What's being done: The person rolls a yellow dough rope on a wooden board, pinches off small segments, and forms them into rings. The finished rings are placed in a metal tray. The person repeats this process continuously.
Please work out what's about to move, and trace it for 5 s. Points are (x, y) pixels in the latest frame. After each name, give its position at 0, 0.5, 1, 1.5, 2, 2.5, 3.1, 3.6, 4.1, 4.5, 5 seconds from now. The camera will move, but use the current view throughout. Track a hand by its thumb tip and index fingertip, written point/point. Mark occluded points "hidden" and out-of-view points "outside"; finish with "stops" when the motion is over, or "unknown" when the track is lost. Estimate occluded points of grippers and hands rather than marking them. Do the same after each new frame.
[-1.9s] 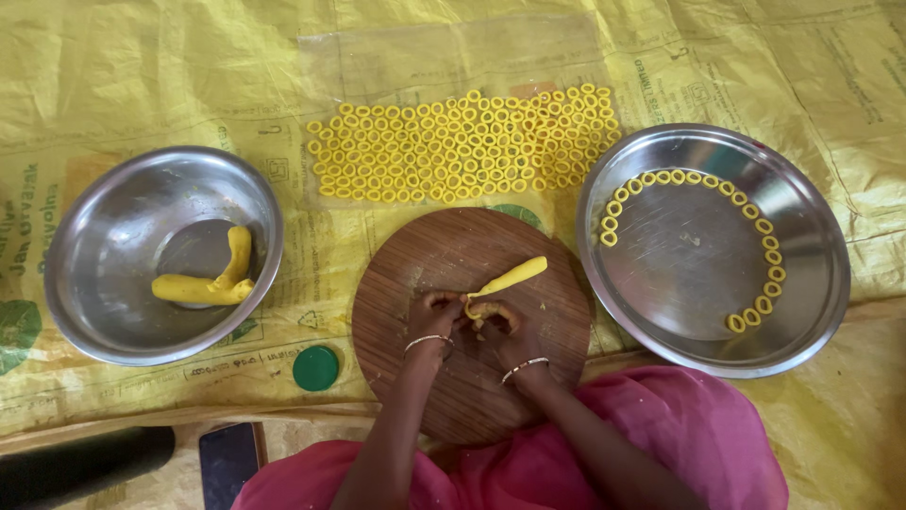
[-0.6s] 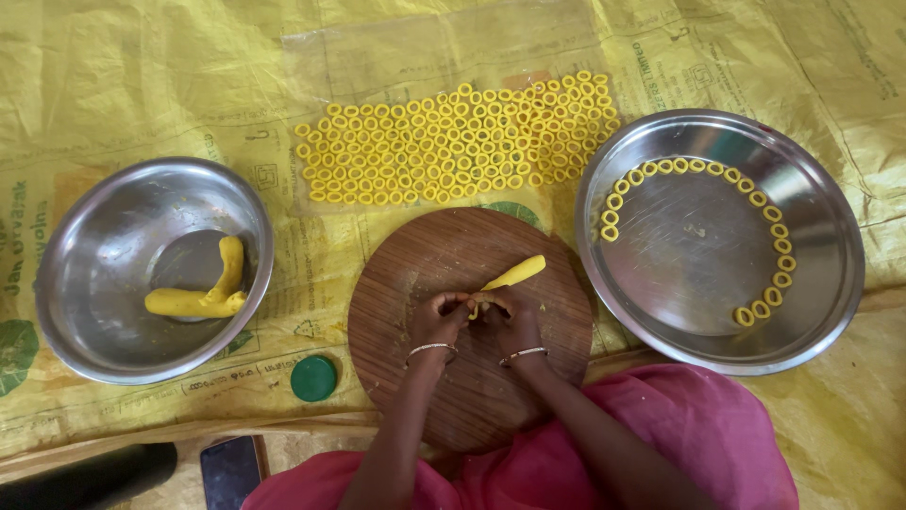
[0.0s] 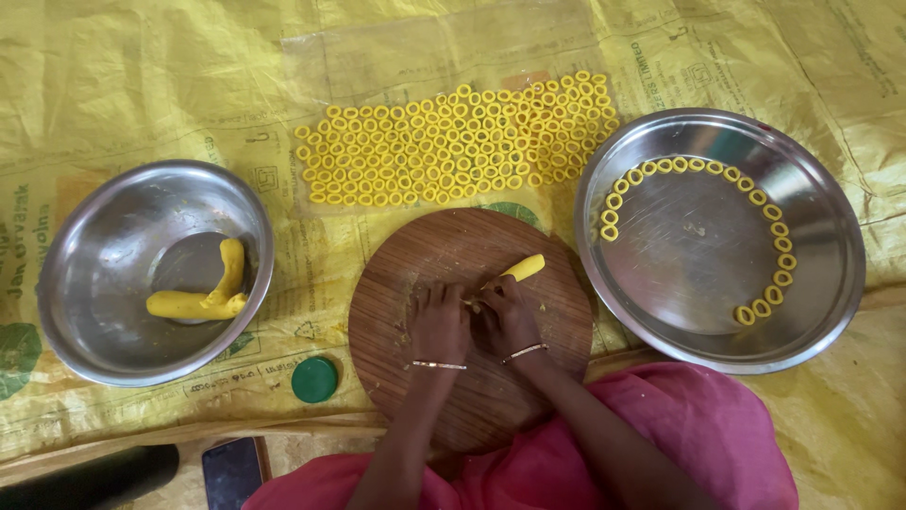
tapered yellow dough rope: (517, 272) (517, 272) (517, 272) (517, 272) (517, 272) (517, 272) (517, 272) (517, 272) (493, 280) (486, 299) (482, 279)
small yellow dough ring: (473, 303) (468, 296) (474, 297) (474, 289) (591, 230) (622, 251) (622, 248) (620, 246) stops
left hand: (462, 309)/(460, 292) (461, 293)/(461, 286) (463, 290)/(465, 281) (461, 278)/(464, 270) (475, 286)/(455, 256) (480, 289)/(467, 260) (479, 288)/(466, 260) (462, 281)/(450, 256) (385, 310)/(369, 283) (385, 289)/(375, 263) (381, 282)/(373, 258)
right hand: (482, 309)/(480, 297) (480, 301)/(477, 281) (483, 293)/(479, 278) (486, 289)/(477, 285) (604, 238)/(603, 225) (634, 248)/(629, 249) (644, 249)/(635, 243) (609, 245)/(606, 231) (500, 290)/(496, 279) (464, 337)/(462, 299) (440, 324)/(442, 277)

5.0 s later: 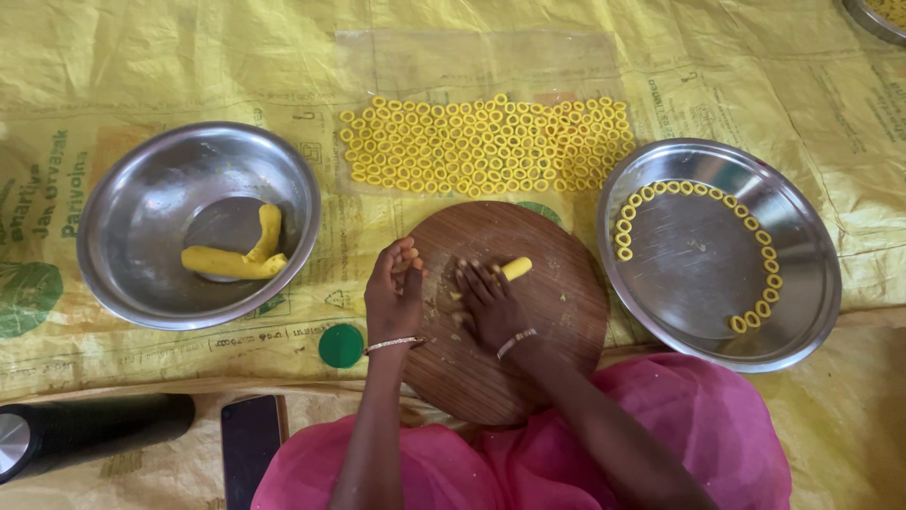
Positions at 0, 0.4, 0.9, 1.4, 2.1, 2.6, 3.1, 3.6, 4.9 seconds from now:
tapered yellow dough rope: (500, 275) (503, 278) (511, 297) (507, 270) (515, 282) (514, 277) (520, 285) (508, 280) (525, 287)
left hand: (417, 263)/(410, 239) (425, 262)/(416, 240) (422, 262)/(416, 241) (419, 264)/(414, 241) (600, 450)/(612, 383) outside/(805, 410) (663, 481)/(745, 368) (335, 266)/(356, 250) (348, 265)/(361, 257)
right hand: (454, 315)/(460, 270) (458, 320)/(463, 274) (493, 342)/(491, 305) (461, 304)/(466, 261) (476, 322)/(480, 279) (469, 306)/(476, 265) (476, 323)/(481, 282) (477, 326)/(473, 287) (494, 330)/(500, 286)

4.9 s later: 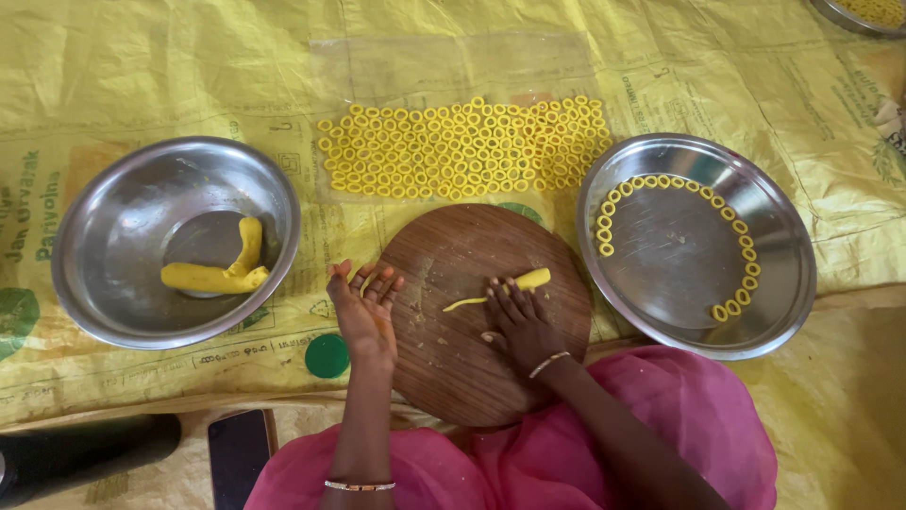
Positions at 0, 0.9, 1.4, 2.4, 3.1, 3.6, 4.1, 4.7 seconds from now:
left hand: (335, 271)/(349, 263) (336, 273)/(355, 262) (338, 272)/(351, 267) (345, 273)/(356, 266) (385, 263)/(371, 258) (458, 314)/(475, 287) (457, 303)/(453, 296) (457, 301)/(457, 309)
right hand: (486, 330)/(491, 286) (487, 338)/(495, 291) (497, 328)/(504, 285) (514, 321)/(517, 281) (501, 320)/(511, 273) (536, 304)/(522, 277) (519, 294)/(516, 273) (471, 331)/(481, 301)

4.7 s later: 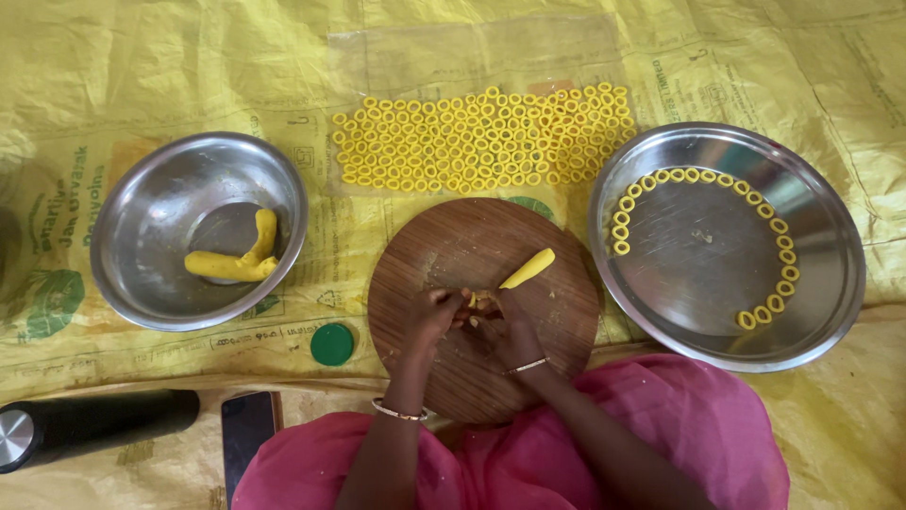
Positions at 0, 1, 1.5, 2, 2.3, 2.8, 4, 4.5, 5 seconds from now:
left hand: (466, 291)/(467, 299) (481, 289)/(480, 292) (477, 295)/(482, 293) (483, 300)/(483, 299) (483, 302)/(480, 300) (483, 300)/(481, 283) (483, 284)/(485, 280) stops
right hand: (475, 322)/(485, 292) (513, 297)/(509, 294) (497, 303)/(496, 290) (499, 302)/(499, 287) (502, 298)/(500, 285) (494, 311)/(493, 302) (498, 291)/(495, 283) (498, 294)/(494, 285) (504, 285)/(492, 285)

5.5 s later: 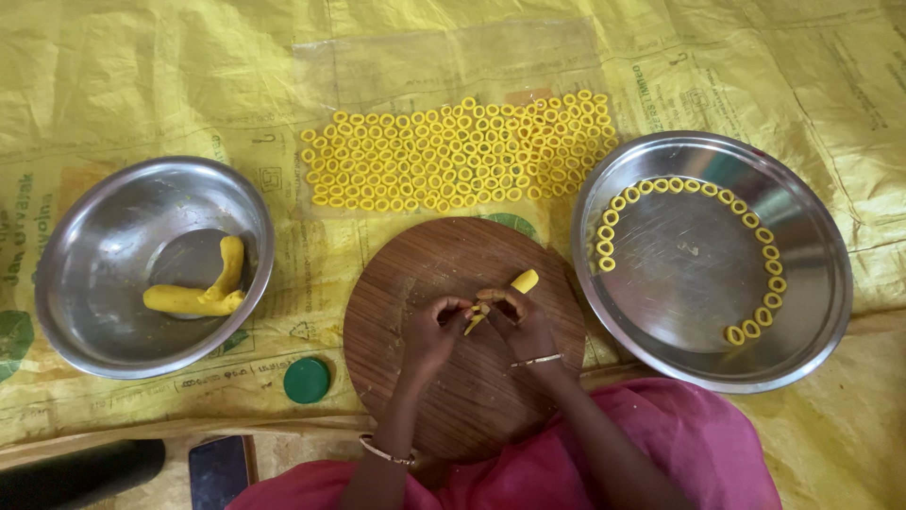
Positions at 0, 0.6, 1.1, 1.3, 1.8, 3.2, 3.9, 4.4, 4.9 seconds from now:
small yellow dough ring: (476, 310) (477, 304) (479, 303) (523, 293) (654, 275) (645, 280) (644, 274) (626, 247) (626, 247)
wide round steel tray: (711, 262) (711, 262) (711, 262) (711, 262) (711, 262) (711, 262) (711, 262) (711, 262) (731, 267)
right hand: (486, 311)/(483, 295) (491, 310)/(484, 302) (490, 308)/(485, 302) (526, 300)/(529, 289) (649, 276)/(646, 276) (642, 279)/(645, 284) (634, 289)/(646, 268) (643, 306)/(657, 300) (607, 318)/(633, 307)

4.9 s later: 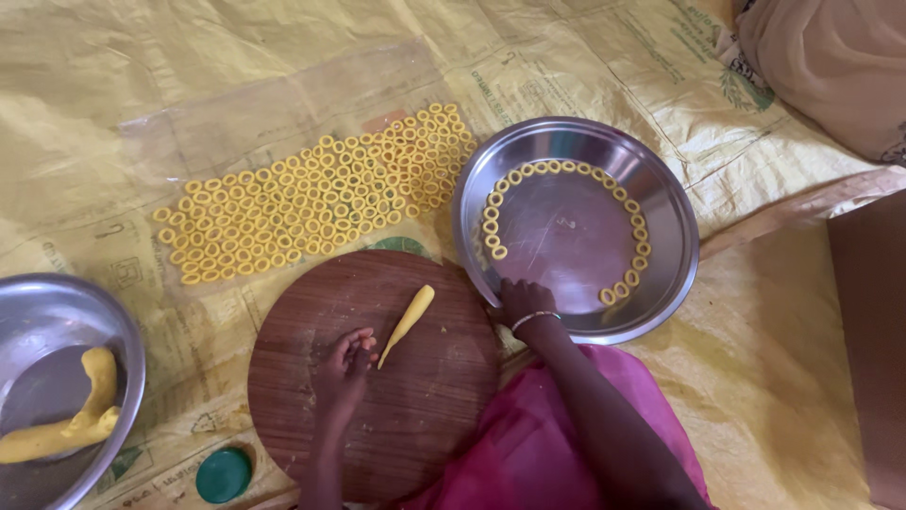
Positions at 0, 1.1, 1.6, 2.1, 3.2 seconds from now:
tapered yellow dough rope: (408, 320) (381, 327) (381, 351) stops
left hand: (366, 342)/(368, 332) (285, 376)/(282, 357) (276, 354)/(272, 334) (276, 349)/(276, 334) (279, 349)/(280, 333)
right hand: (491, 308)/(510, 291) (407, 326)/(386, 310) (355, 421)/(349, 366) (341, 402)/(336, 348) (348, 412)/(348, 356)

